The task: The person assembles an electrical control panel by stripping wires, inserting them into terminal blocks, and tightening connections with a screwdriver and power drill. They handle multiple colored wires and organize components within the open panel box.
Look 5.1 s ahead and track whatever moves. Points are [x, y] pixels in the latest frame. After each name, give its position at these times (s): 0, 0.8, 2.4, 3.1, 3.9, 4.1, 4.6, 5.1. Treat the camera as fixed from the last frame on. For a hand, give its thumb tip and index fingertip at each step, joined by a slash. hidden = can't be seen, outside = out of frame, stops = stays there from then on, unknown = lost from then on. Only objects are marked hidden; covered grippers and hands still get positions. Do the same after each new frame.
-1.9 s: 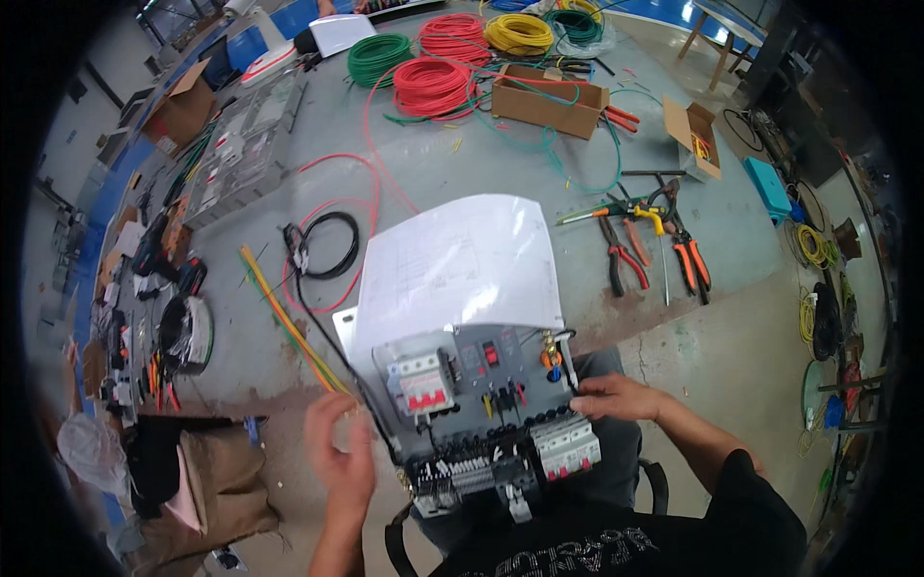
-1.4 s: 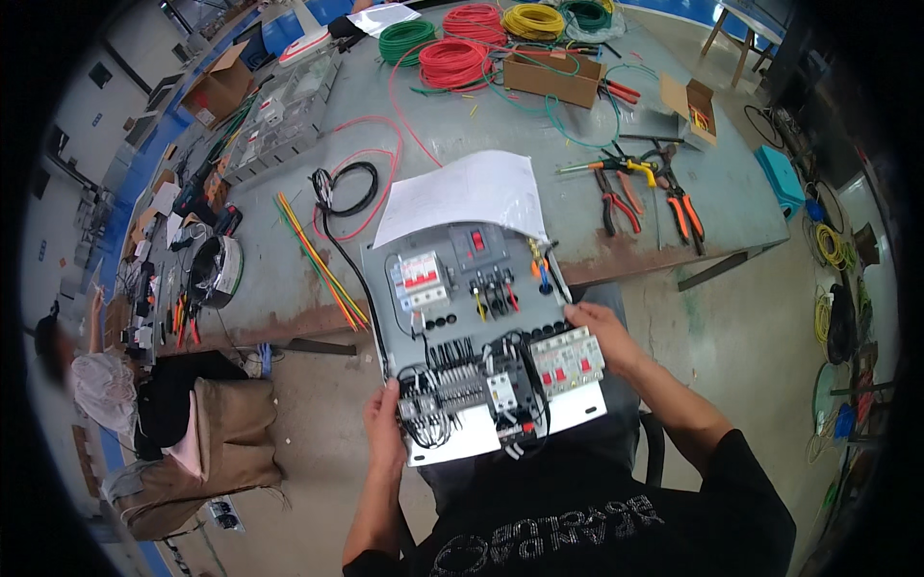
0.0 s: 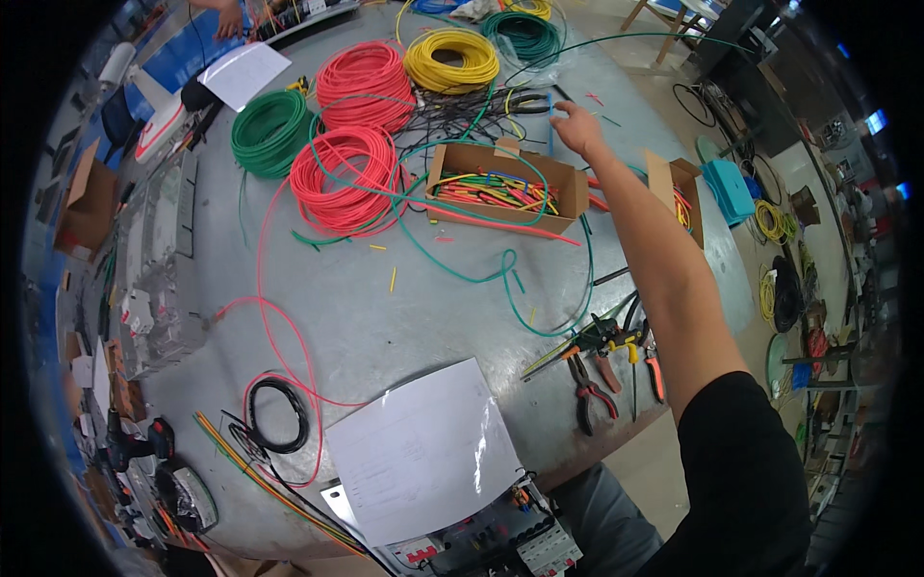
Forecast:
electrical control panel: [469, 548] hidden [462, 521] [457, 506] [461, 524] [462, 524] [461, 531] [453, 531]
clear plastic bag: [534, 69] [544, 76] [503, 186] [601, 393] [507, 396] [496, 363] [496, 289] [507, 248]
left hand: outside outside [384, 561]/[407, 546] [382, 545]/[403, 529] [394, 563]/[399, 550] [401, 565]/[394, 548] [416, 564]/[401, 552] [421, 565]/[404, 553]
right hand: [548, 117]/[555, 105] [561, 62]/[562, 69] outside [650, 291]/[652, 267] [517, 352]/[506, 340] [512, 322]/[501, 305] [511, 268]/[507, 257] [515, 231]/[515, 217]

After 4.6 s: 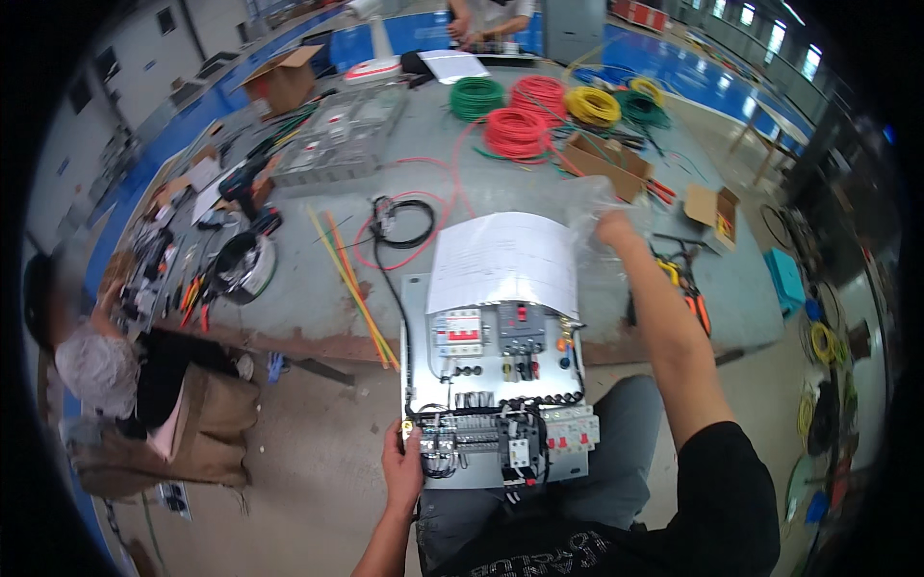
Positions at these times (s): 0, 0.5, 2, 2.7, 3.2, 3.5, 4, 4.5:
clear plastic bag: [589, 216] [601, 211] [614, 232] stops
left hand: [416, 432]/[407, 418] [420, 435]/[408, 424] [405, 431]/[397, 416] [375, 352]/[353, 334] [421, 352]/[405, 337] [356, 350]/[358, 358] [388, 351]/[393, 362] [368, 351]/[373, 367]
right hand: [600, 222]/[599, 219] [607, 214]/[609, 209] [564, 333]/[563, 333] [598, 301]/[598, 297] [589, 276]/[592, 269] [596, 278]/[598, 274] [574, 331]/[576, 332] [565, 332]/[565, 336]

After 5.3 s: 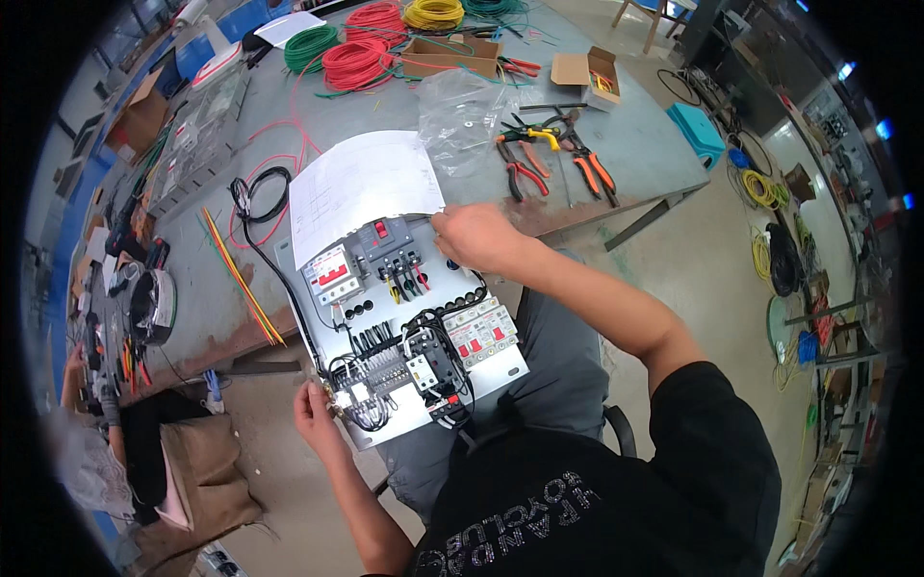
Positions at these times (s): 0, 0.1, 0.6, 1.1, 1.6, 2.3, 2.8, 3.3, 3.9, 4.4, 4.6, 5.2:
T-handle socket wrench: [560, 115] [560, 115] [560, 115] [560, 115] [560, 115] [560, 115] [560, 115] [559, 113] [570, 110] [566, 97] [557, 99] [546, 156]
left hand: [311, 386]/[311, 379] [306, 382]/[299, 375] [458, 286]/[441, 265] [466, 303]/[443, 264] [468, 309]/[443, 263] [465, 302]/[430, 260] [470, 300]/[437, 261] [471, 303]/[439, 267] [473, 300]/[440, 268] [476, 299]/[440, 262] [476, 298]/[443, 270] [477, 292]/[445, 263]
right hand: [442, 240]/[451, 233] [441, 238]/[453, 235] [439, 247]/[452, 234] [430, 252]/[443, 235] [427, 248]/[439, 235] [579, 147]/[588, 147] [553, 149]/[573, 153] [560, 144]/[566, 148] [560, 117]/[572, 120] [560, 106]/[564, 114] [555, 99]/[543, 95] [553, 155]/[538, 158]

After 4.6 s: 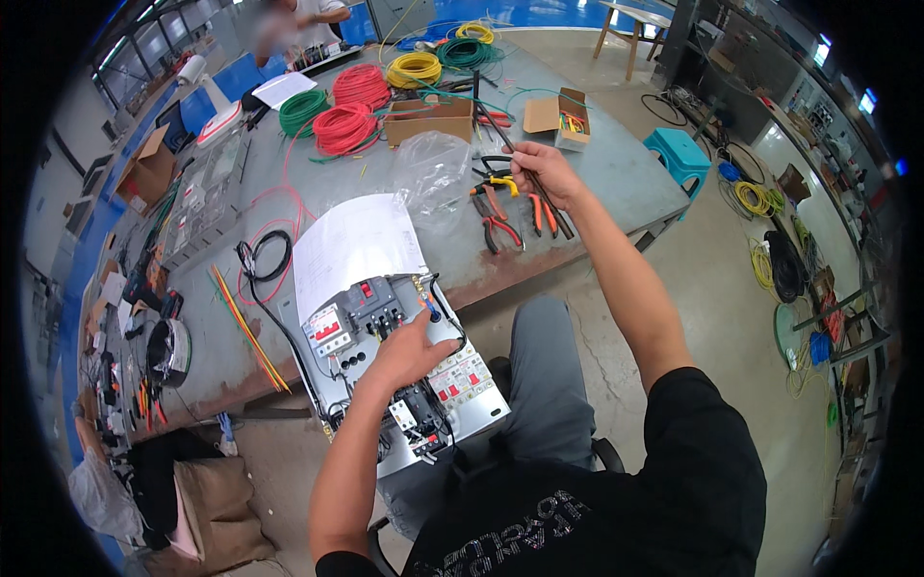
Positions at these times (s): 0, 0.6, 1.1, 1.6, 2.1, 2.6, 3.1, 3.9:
T-handle socket wrench: [513, 153] [499, 213] [477, 254] [438, 242] [386, 244] [387, 241] [381, 245] [388, 232]
left hand: [454, 347]/[427, 323] [456, 341]/[428, 315] [430, 318]/[409, 293] [403, 300]/[395, 280] [423, 288]/[421, 281] [423, 285]/[420, 280] [418, 298]/[411, 290] [415, 316]/[429, 306]
right hand: [516, 151]/[506, 148] [517, 206]/[503, 210] [500, 247]/[479, 257] [438, 247]/[435, 251] [403, 258]/[405, 251] [397, 258]/[398, 245] [393, 264]/[389, 254] [375, 248]/[385, 230]

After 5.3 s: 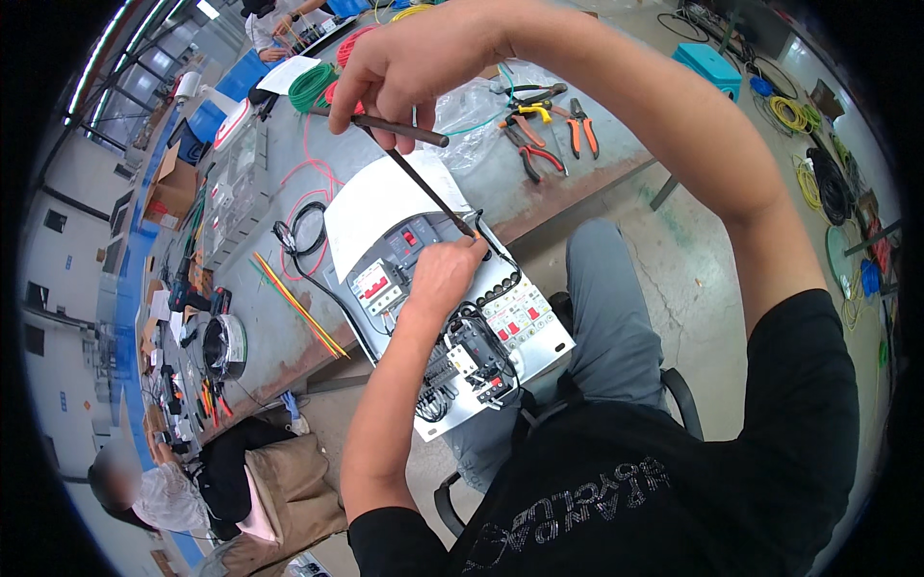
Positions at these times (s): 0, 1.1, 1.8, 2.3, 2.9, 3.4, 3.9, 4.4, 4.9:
left hand: [466, 260]/[474, 252] [477, 255]/[477, 252] [483, 252]/[481, 251] stops
right hand: [391, 143]/[363, 151] [391, 139]/[406, 114] [414, 141]/[378, 113] [366, 130]/[355, 116] [380, 142]/[379, 112] [422, 118]/[375, 126] [360, 130]/[354, 101] [402, 130]/[355, 132] [362, 145]/[368, 113]

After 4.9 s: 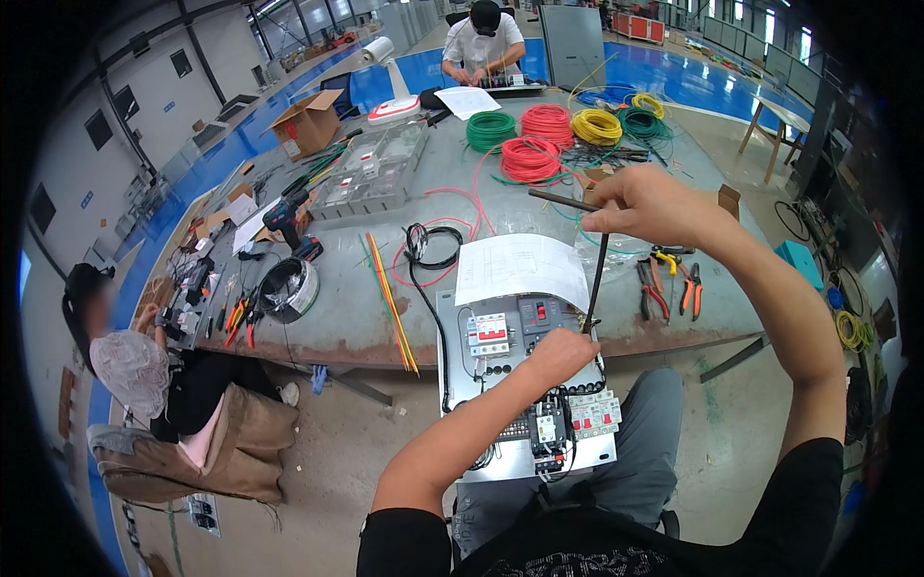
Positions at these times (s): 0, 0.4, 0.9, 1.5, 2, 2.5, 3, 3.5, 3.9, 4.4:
right hand: [584, 227]/[588, 203] [596, 219]/[571, 220] [595, 208]/[571, 214] [584, 176]/[601, 202] [610, 209]/[614, 212] [611, 250]/[604, 232] [592, 229]/[589, 232] [586, 203]/[563, 191] [603, 201]/[583, 202] [598, 217]/[606, 219]

